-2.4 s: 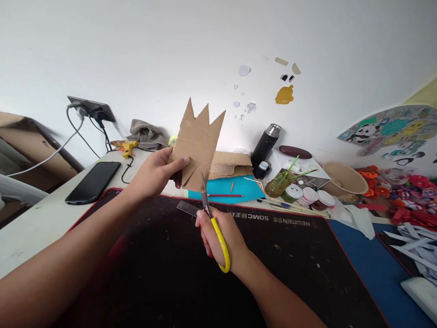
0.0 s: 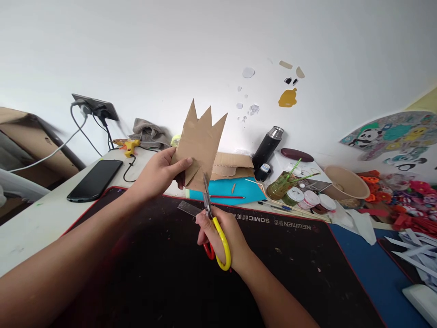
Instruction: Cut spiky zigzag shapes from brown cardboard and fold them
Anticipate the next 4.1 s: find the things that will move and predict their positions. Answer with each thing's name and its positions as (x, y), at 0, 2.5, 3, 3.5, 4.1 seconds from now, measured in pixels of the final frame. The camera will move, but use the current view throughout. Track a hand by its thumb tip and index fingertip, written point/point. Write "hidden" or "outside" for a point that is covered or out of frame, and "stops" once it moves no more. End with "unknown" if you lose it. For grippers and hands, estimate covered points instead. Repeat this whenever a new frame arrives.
spiky brown cardboard piece: (199, 148) (206, 151) (206, 153) (205, 155) (209, 158)
left hand: (195, 158)/(187, 163) (203, 165)/(196, 169) (204, 165)/(196, 168) (204, 166)/(196, 169) (206, 169)/(198, 171)

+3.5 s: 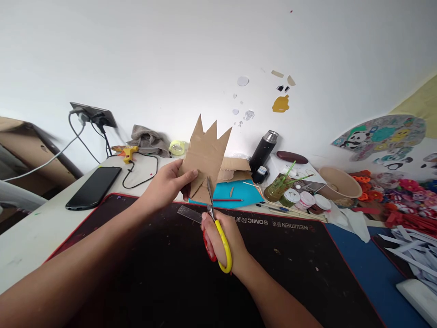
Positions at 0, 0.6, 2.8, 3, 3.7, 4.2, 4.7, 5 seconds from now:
left hand: (203, 170)/(196, 173) (205, 173)/(197, 175) (207, 176)/(199, 176) stops

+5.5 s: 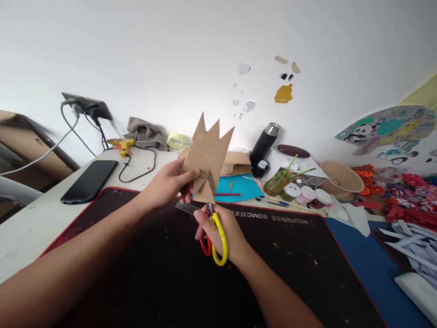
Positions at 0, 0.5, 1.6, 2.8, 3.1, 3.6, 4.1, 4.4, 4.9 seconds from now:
spiky brown cardboard piece: (206, 159) (206, 160) (204, 153) (197, 158) (195, 161) (195, 161) (197, 165) (198, 166) (196, 169)
scissors with yellow and red handles: (212, 220) (212, 221) (213, 218) (236, 203) (237, 203) (235, 205) stops
left hand: (204, 171)/(194, 174) (205, 172)/(193, 176) (200, 162)/(190, 172) (207, 176)/(205, 177) (204, 171)/(207, 171) (208, 175)/(209, 175) (206, 173)/(209, 173) (207, 174)/(211, 178) (200, 167)/(201, 167)
right hand: (193, 210)/(199, 220) (192, 211)/(198, 220) (196, 208)/(200, 218) (226, 186)/(223, 200) (227, 187)/(225, 202) (226, 186)/(221, 201) (226, 187)/(223, 209) (227, 187)/(222, 206) (222, 189)/(219, 208)

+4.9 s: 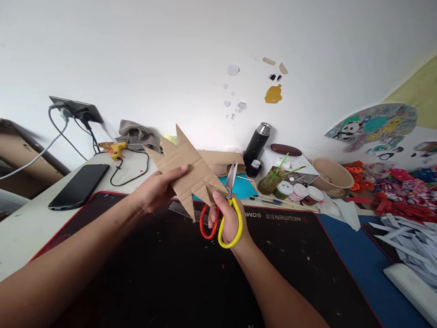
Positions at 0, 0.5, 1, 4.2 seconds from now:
spiky brown cardboard piece: (187, 170) (183, 171) (149, 144) (194, 182)
scissors with yellow and red handles: (225, 206) (223, 208) (217, 208) (215, 212)
small triangular cardboard scrap: (214, 191) (210, 193) (204, 196) hidden
left hand: (191, 169)/(193, 169) (181, 157)/(180, 149) (151, 135)/(151, 132) (146, 234)/(153, 220)
right hand: (213, 189)/(211, 209) (211, 192)/(214, 217) (207, 194)/(210, 218) (199, 199)/(205, 212)

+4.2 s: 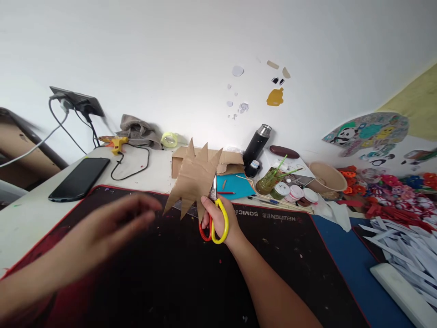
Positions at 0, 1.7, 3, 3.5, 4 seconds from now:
spiky brown cardboard piece: (195, 179) (207, 168) (165, 146) (179, 160) (181, 164)
scissors with yellow and red handles: (214, 209) (241, 194) (199, 220) (202, 218) (203, 217)
left hand: (147, 228)/(153, 214) (186, 198)/(187, 189) (154, 133)/(157, 136) (173, 148)/(173, 147) (176, 154)/(176, 151)
right hand: (199, 196)/(204, 209) (238, 175)/(235, 196) (184, 212)/(178, 214) (185, 208)/(183, 213) (187, 205)/(185, 215)

